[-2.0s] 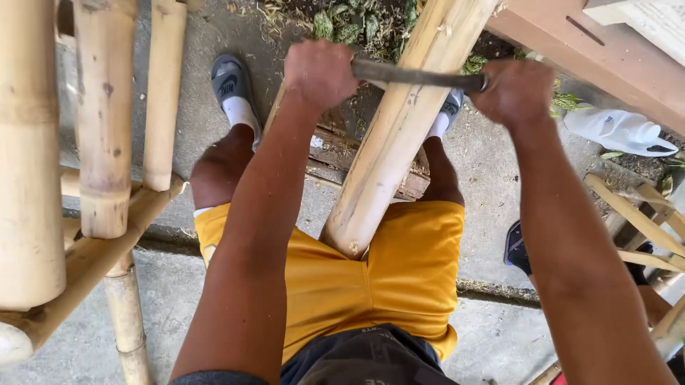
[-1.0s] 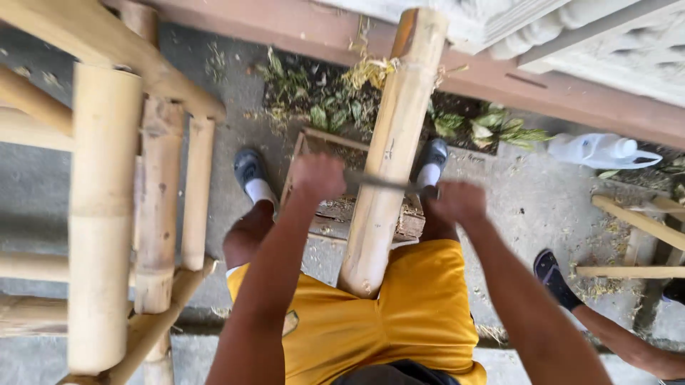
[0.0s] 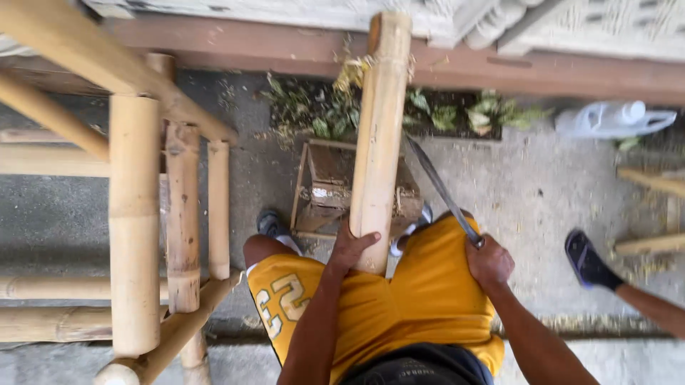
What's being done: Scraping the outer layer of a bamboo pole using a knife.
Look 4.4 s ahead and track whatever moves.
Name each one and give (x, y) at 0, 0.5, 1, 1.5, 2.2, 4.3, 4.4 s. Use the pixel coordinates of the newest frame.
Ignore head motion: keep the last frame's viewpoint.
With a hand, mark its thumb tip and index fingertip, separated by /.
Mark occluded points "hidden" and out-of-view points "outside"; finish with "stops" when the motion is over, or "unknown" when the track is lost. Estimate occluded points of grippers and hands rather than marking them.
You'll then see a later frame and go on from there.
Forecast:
long steel knife: (447, 199) (447, 237) (422, 265) (387, 288) (374, 279) hidden (366, 91)
thick scraped bamboo pole: (379, 144) (357, 140) (359, 150) (353, 168) stops
left hand: (378, 238)/(374, 220) (380, 213)/(338, 198) (365, 308)/(341, 278) (330, 282)/(338, 251) (328, 264)/(320, 254) unknown
right hand: (467, 243)/(478, 246) (451, 283)/(458, 294) (445, 312)/(459, 313) (416, 309)/(429, 303) (410, 281)/(422, 291) unknown

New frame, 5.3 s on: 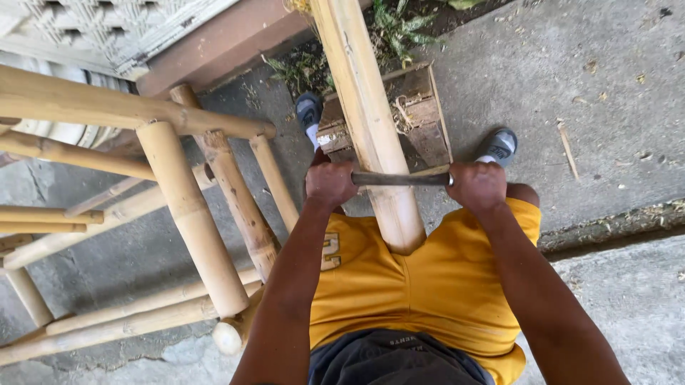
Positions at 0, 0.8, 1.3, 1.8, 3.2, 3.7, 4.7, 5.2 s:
long steel knife: (401, 180) (373, 72) (357, 10) (400, 157) hidden (370, 21) (388, 133) (358, 24)

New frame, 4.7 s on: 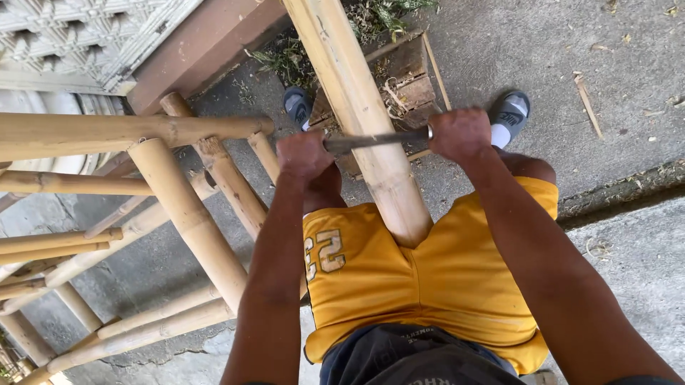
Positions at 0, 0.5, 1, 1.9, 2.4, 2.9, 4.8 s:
long steel knife: (380, 139) (334, 23) (350, 56) (382, 125) outside hidden outside
left hand: (329, 149)/(321, 145) (276, 38)/(270, 35) (276, 18)/(273, 20) (329, 142)/(322, 137) (255, 25)/(253, 16) unknown
right hand: (439, 137)/(441, 134) (403, 40)/(409, 38) (403, 17)/(411, 8) (434, 116)/(443, 116) (390, 1)/outside outside unknown

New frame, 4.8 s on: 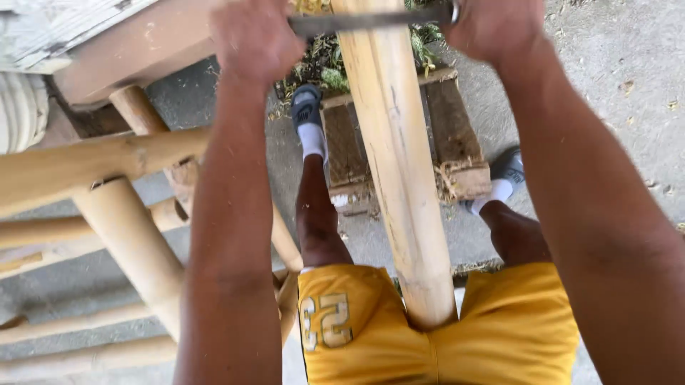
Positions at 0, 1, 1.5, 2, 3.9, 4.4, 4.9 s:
long steel knife: (375, 20) (420, 211) (377, 20) hidden outside (416, 216) (439, 262)
left hand: (283, 34)/(278, 30) (358, 214)/(340, 202) (289, 23)/(277, 20) unknown

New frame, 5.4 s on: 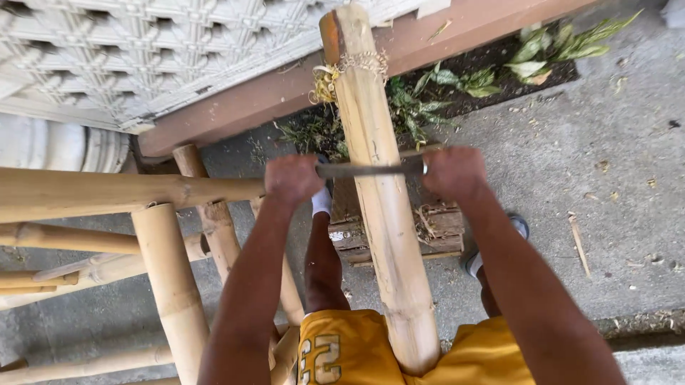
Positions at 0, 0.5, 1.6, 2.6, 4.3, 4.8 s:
long steel knife: (372, 170) (353, 62) (390, 215) (378, 97) (387, 168) (358, 72)
left hand: (317, 176)/(312, 172) (292, 69)/(288, 65) (340, 220)/(331, 208) (312, 111)/(309, 109) (331, 176)/(325, 166) (300, 101)/(298, 97)

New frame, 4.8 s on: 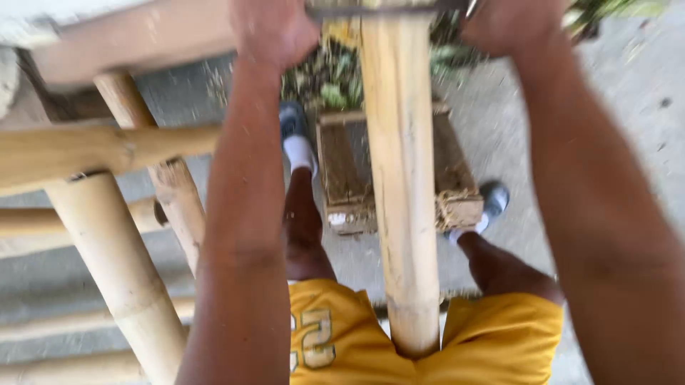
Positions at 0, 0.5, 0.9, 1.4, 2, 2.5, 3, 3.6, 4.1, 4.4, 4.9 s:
long steel knife: (391, 10) (416, 261) (470, 290) (525, 296) (514, 263) (557, 214) (531, 202) (491, 212) (456, 212) (470, 223) (447, 202)
thick scraped bamboo pole: (404, 160) (404, 160) (404, 160) (417, 176) (413, 175) (402, 152) (402, 178) (410, 161) (410, 147) (422, 145) (411, 155)
left hand: (305, 39)/(301, 32) (364, 272)/(356, 254) (421, 353)/(429, 328) (442, 310)/(427, 277) (466, 177)/(386, 135) (416, 168)/(379, 131) (425, 215)/(370, 173) (429, 265)/(383, 232) (437, 204)/(383, 175) (434, 201)/(404, 175) (395, 216)/(368, 185)
right hand: (461, 38)/(480, 28) (477, 273)/(482, 266) (512, 332)/(520, 326) (537, 346)/(553, 345) (533, 329)/(550, 331) (554, 277)/(569, 287) (538, 270)/(555, 276) (499, 269)/(518, 272) (431, 258)/(445, 264) (444, 264)/(454, 269) (457, 272)/(470, 273)

